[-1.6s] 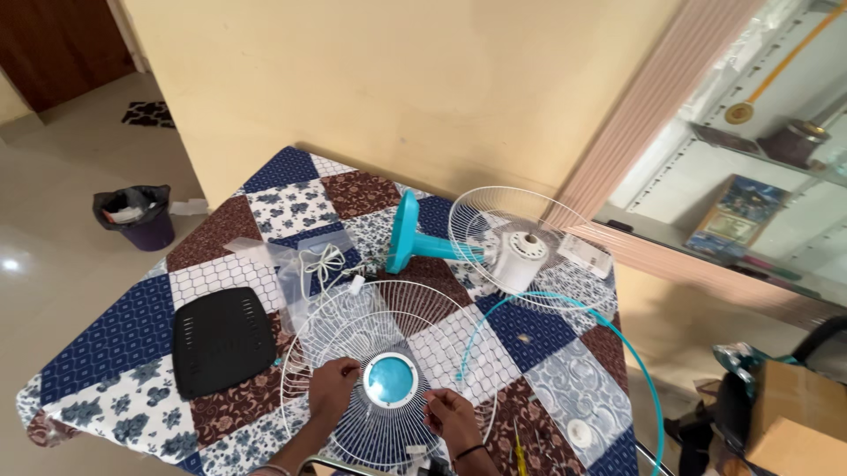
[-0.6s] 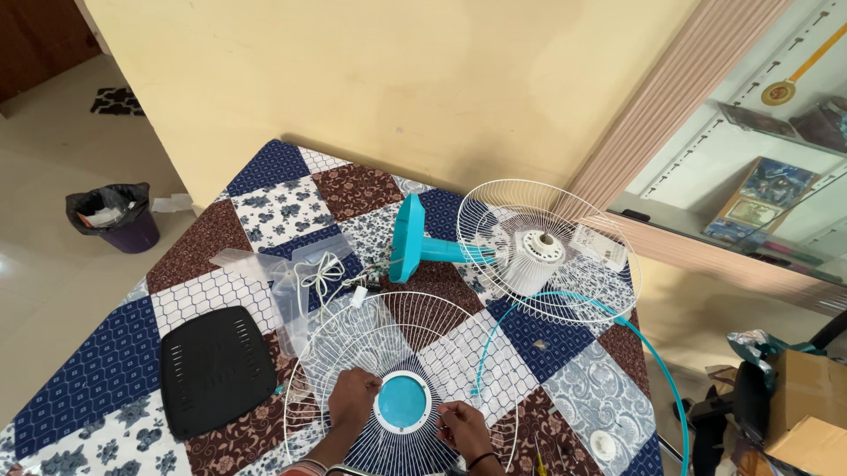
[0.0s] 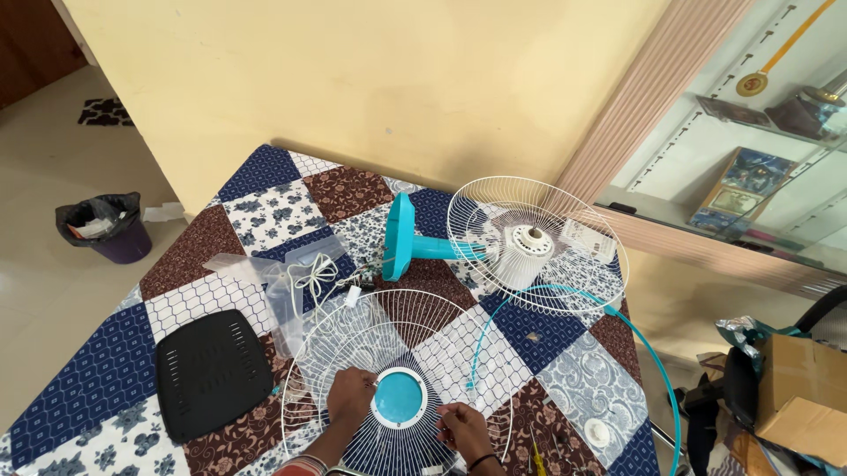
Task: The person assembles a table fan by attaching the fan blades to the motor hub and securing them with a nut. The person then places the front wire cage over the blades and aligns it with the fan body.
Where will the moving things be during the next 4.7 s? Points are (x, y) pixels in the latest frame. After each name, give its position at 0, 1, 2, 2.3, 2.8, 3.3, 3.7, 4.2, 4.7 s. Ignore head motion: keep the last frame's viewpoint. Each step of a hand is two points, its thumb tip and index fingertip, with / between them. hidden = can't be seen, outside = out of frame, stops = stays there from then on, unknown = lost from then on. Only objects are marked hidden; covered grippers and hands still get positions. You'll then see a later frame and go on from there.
yellow-handled screwdriver: (537, 457) (537, 457) (531, 450) (530, 452) (553, 425) (491, 373) (452, 376) (439, 395) (425, 400)
left hand: (372, 387)/(372, 379) (457, 420)/(460, 413) (392, 410)/(394, 403) (390, 399)/(392, 385) (385, 415)/(383, 400) (364, 415)/(365, 402) (344, 408)/(348, 397) (332, 423)/(337, 414) (341, 435)/(346, 423)
right hand: (445, 412)/(438, 411) (560, 465)/(554, 462) (544, 468)/(547, 465) (543, 474)/(546, 462) (568, 437)/(569, 435) (505, 386)/(501, 378) (458, 383)/(456, 381) (440, 408)/(443, 405) (426, 413)/(430, 401)

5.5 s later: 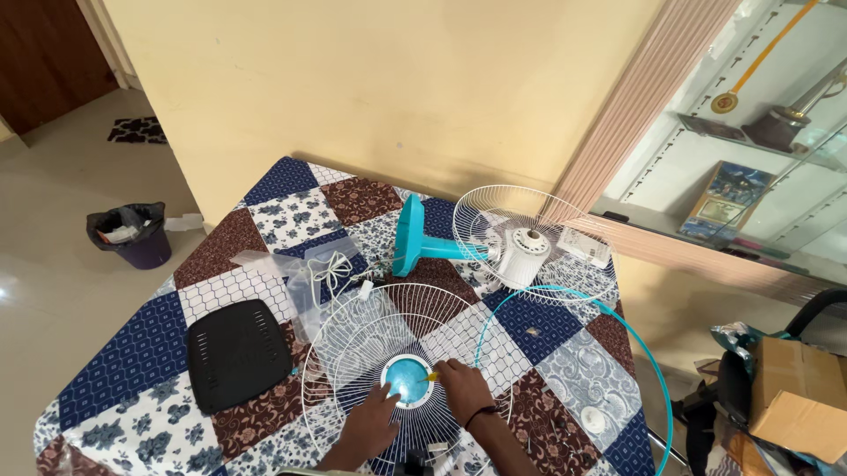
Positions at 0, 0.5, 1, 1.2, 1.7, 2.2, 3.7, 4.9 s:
yellow-handled screwdriver: (434, 377) (434, 386) (428, 397) (427, 399) (425, 397) (423, 396) (417, 395) (425, 400)
left hand: (395, 429)/(396, 397) (395, 442)/(403, 402) (391, 446)/(403, 404) (391, 445)/(403, 404) (386, 441)/(405, 402) (383, 441)/(406, 403) (386, 442)/(405, 402) (387, 448)/(398, 412)
right hand: (444, 378)/(437, 368) (444, 384)/(439, 377) (434, 398)/(430, 390) (434, 400)/(428, 391) (433, 399)/(426, 390) (435, 400)/(426, 390) (416, 391)/(428, 392) (430, 400)/(427, 393)

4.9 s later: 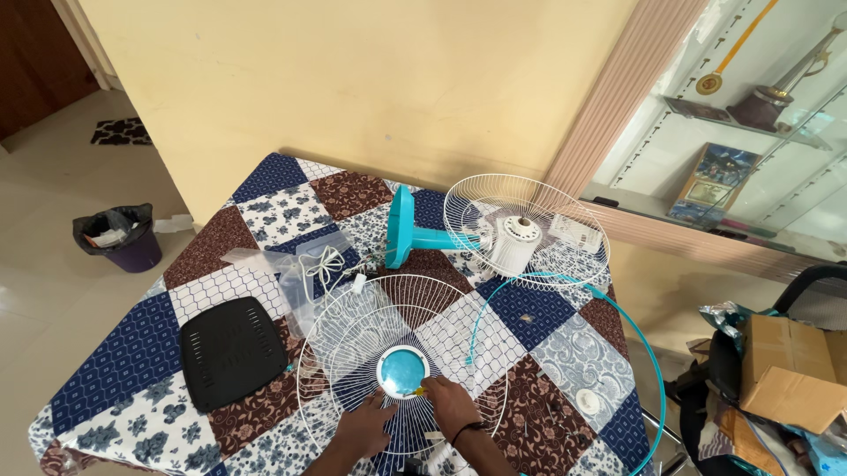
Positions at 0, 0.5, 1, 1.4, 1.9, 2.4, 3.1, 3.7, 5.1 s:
yellow-handled screwdriver: (421, 391) (420, 390) (415, 383) (414, 385) (421, 379) (419, 386) (419, 385) (410, 387) (428, 368)
left hand: (386, 441)/(395, 406) (385, 442)/(395, 407) (383, 439)/(393, 411) (384, 438)/(392, 412) (383, 390)/(380, 369) (384, 422)/(385, 397) (379, 396)/(374, 364) (385, 349)/(375, 322) (381, 388)/(382, 363)
right hand: (426, 391)/(423, 385) (425, 390)/(425, 385) (419, 382)/(423, 379) (410, 376)/(426, 379) (423, 373)/(428, 374) (424, 383)/(423, 378) (424, 384)/(423, 378) (407, 383)/(418, 380) (435, 365)/(440, 359)

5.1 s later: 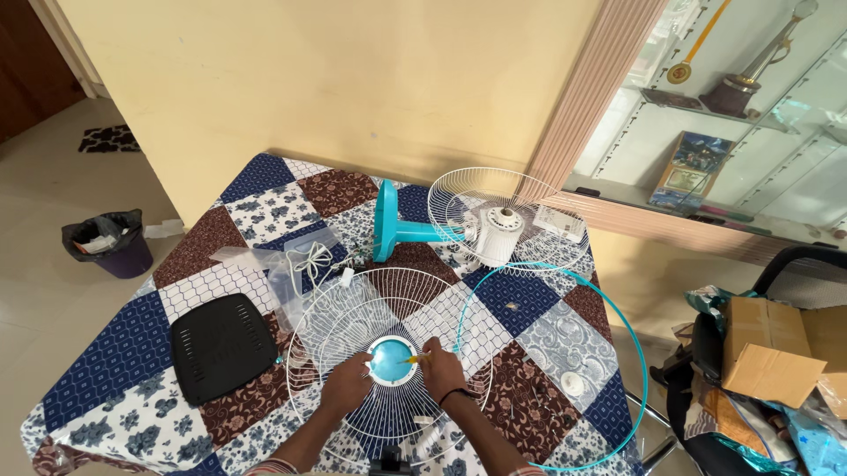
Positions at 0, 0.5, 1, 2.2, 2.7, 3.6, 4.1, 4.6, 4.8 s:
yellow-handled screwdriver: (414, 358) (407, 376) (407, 378) (394, 374) (396, 376) (399, 373) (399, 375) stops
left hand: (369, 380)/(370, 356) (352, 388)/(350, 367) (353, 389)/(347, 368) (356, 387)/(352, 367) (366, 387)/(364, 365) (370, 383)/(370, 362) (373, 393)/(373, 372) (378, 403)/(376, 379) (374, 417)/(379, 395)
right hand: (421, 355)/(426, 350) (412, 374)/(410, 367) (411, 375)/(410, 369) (387, 366)/(403, 364) (393, 359)/(412, 371) (394, 366)/(407, 367) (396, 361)/(404, 365) (402, 371)/(412, 372) (400, 374)/(416, 376)

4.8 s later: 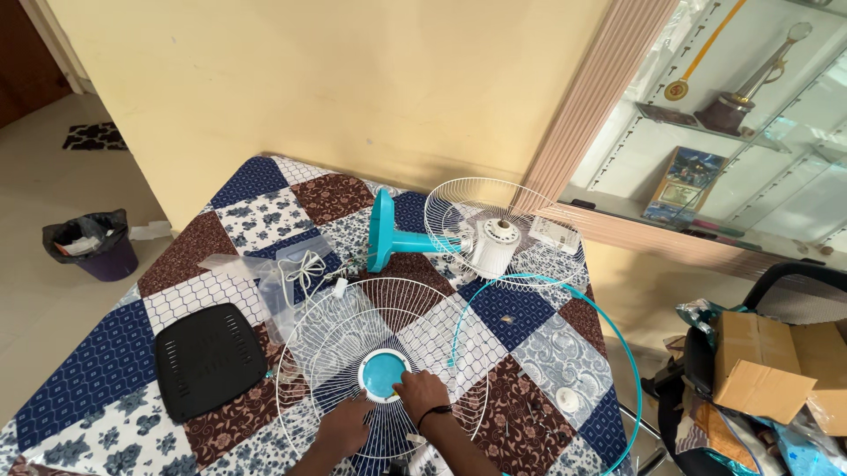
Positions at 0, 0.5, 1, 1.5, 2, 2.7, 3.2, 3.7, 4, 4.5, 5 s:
left hand: (366, 431)/(371, 407) (363, 434)/(369, 414) (363, 437)/(369, 408) (361, 440)/(365, 412) (359, 438)/(364, 409) (360, 435)/(363, 407) (355, 419)/(356, 395) (359, 386)/(358, 365) (362, 385)/(362, 363) (370, 432)/(376, 401) (377, 443)/(378, 413)
right hand: (394, 386)/(410, 389) (399, 382)/(415, 393) (418, 377)/(414, 370) (417, 387)/(403, 376) (418, 387)/(405, 377) (417, 388)/(405, 376) (395, 382)/(394, 377) (385, 372)/(401, 372) (401, 369)/(417, 378) (420, 383)/(405, 375) (414, 387)/(402, 382)

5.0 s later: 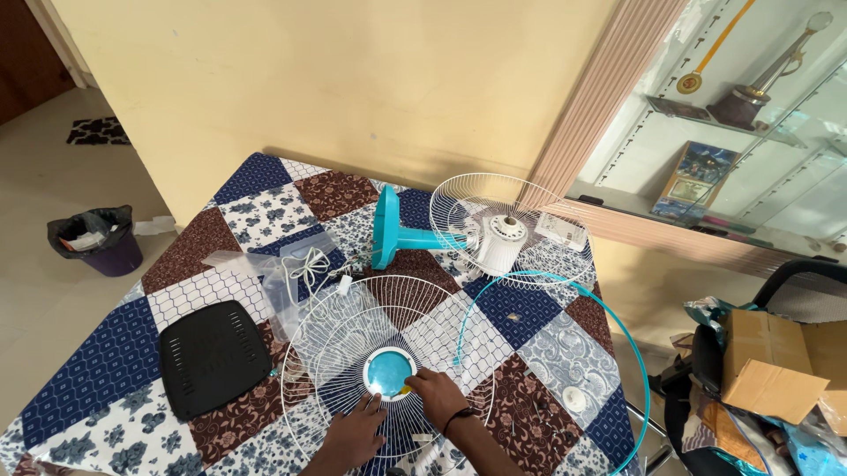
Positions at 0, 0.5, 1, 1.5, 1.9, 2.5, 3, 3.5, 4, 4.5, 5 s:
left hand: (383, 443)/(384, 413) (380, 446)/(383, 415) (376, 440)/(381, 414) (370, 405)/(368, 383) (360, 402)/(361, 380) (360, 420)/(366, 392) (358, 431)/(369, 399) (368, 435)/(378, 404) (366, 440)/(375, 407) stops
right hand: (420, 387)/(408, 382) (422, 388)/(408, 382) (406, 387)/(400, 384) (403, 383)/(409, 378) (409, 373)/(422, 379) (409, 394)/(408, 388) (406, 393)/(406, 386) (413, 394)/(408, 387) (413, 394)/(408, 390) (411, 396)/(409, 388) (417, 392)/(407, 385)

